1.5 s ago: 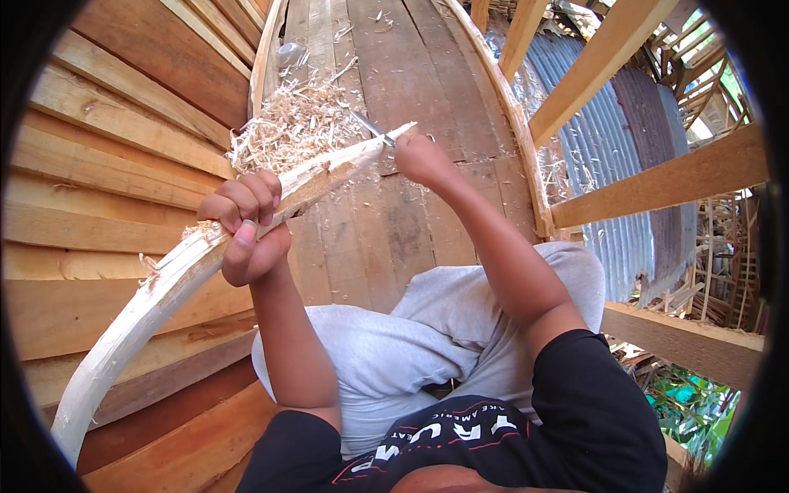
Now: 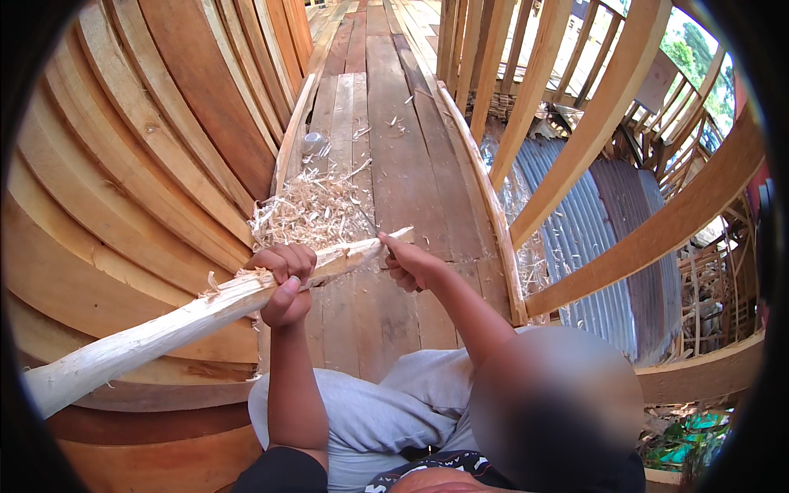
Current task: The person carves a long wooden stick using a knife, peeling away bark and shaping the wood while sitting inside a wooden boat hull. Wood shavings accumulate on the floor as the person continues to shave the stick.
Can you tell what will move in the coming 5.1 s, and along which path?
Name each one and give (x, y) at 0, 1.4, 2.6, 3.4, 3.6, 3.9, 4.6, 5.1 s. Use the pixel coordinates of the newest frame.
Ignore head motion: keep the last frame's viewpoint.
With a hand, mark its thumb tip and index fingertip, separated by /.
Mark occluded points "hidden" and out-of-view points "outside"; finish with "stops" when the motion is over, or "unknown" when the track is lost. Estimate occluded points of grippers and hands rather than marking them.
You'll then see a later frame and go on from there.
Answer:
long pale wooden stick: (244, 293) (241, 289) (239, 285) (233, 285) (241, 286) (236, 286) (227, 285) (238, 280)
dark-handled carving knife: (383, 239) (383, 246) (372, 241) (370, 244) (370, 244) (372, 250) (368, 253) (377, 249)
left hand: (295, 285)/(281, 278) (288, 281)/(276, 275) (279, 279)/(267, 272) (274, 282)/(261, 275) (282, 283)/(268, 275) (278, 288)/(263, 277) (267, 284)/(253, 275) (276, 278)/(263, 270)
right hand: (383, 235)/(405, 259) (382, 236)/(403, 264) (378, 236)/(394, 268) (373, 238)/(393, 270) (372, 236)/(393, 268) (374, 242)/(395, 274) (373, 246)/(375, 269) (385, 242)/(385, 264)

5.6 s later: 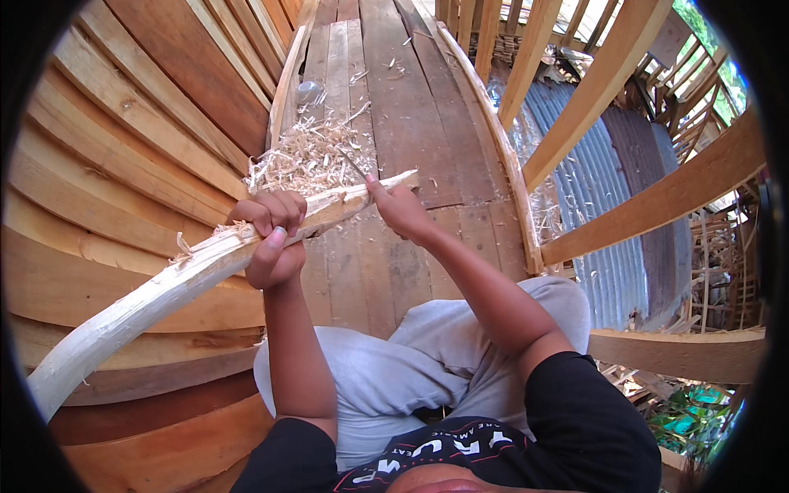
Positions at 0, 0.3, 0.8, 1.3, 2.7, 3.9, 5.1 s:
long pale wooden stick: (229, 248) (224, 247) (216, 254) (210, 247) (232, 238) (189, 281) (223, 282)
dark-handled carving knife: (372, 186) (374, 191) (377, 206) (380, 170) (376, 185) (374, 222) (376, 183)
left hand: (277, 237)/(261, 230) (273, 238)/(258, 230) (269, 251)/(251, 237) (249, 233)/(234, 227) (276, 225)/(261, 216) (245, 283)/(227, 271) (278, 274)/(260, 264)
right hand: (373, 176)/(387, 212) (373, 181)/(395, 210) (371, 191)/(395, 219) (383, 179)/(379, 178) (378, 179)/(393, 206) (373, 207)/(399, 236) (378, 174)/(392, 219)

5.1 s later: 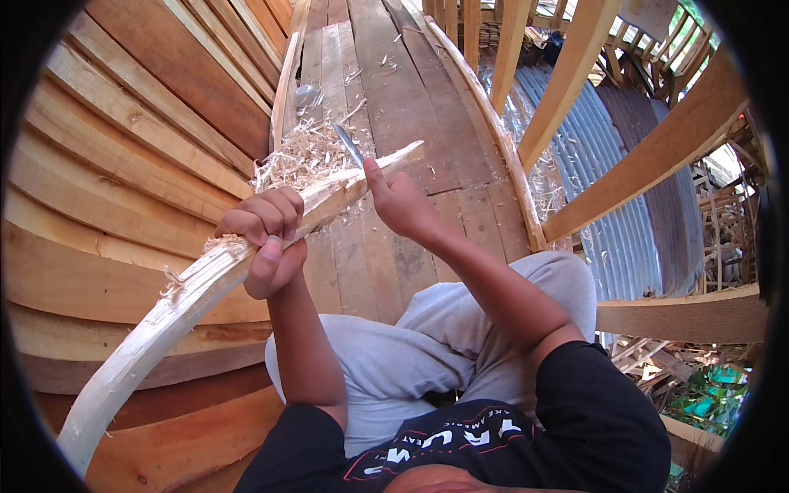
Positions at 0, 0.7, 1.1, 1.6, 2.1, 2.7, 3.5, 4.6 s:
long pale wooden stick: (226, 260) (219, 260) (242, 249) (232, 247) (242, 239) (241, 241) (239, 257) (168, 275)
dark-handled carving knife: (367, 170) (371, 187) (370, 202) (357, 192) (367, 203) (364, 193) (372, 216) (353, 124)
left hand: (275, 250)/(258, 242) (268, 247)/(253, 241) (291, 236)/(275, 230) (277, 233)/(261, 226) (292, 228)/(277, 221) (288, 229)/(273, 222) (295, 259)/(276, 248) (204, 276)/(194, 269)
right hand: (369, 162)/(386, 203) (372, 170)/(392, 209) (365, 184)/(389, 218) (360, 172)/(380, 215) (357, 181)/(388, 217) (362, 177)/(385, 214) (371, 205)/(406, 240) (367, 137)/(368, 130)

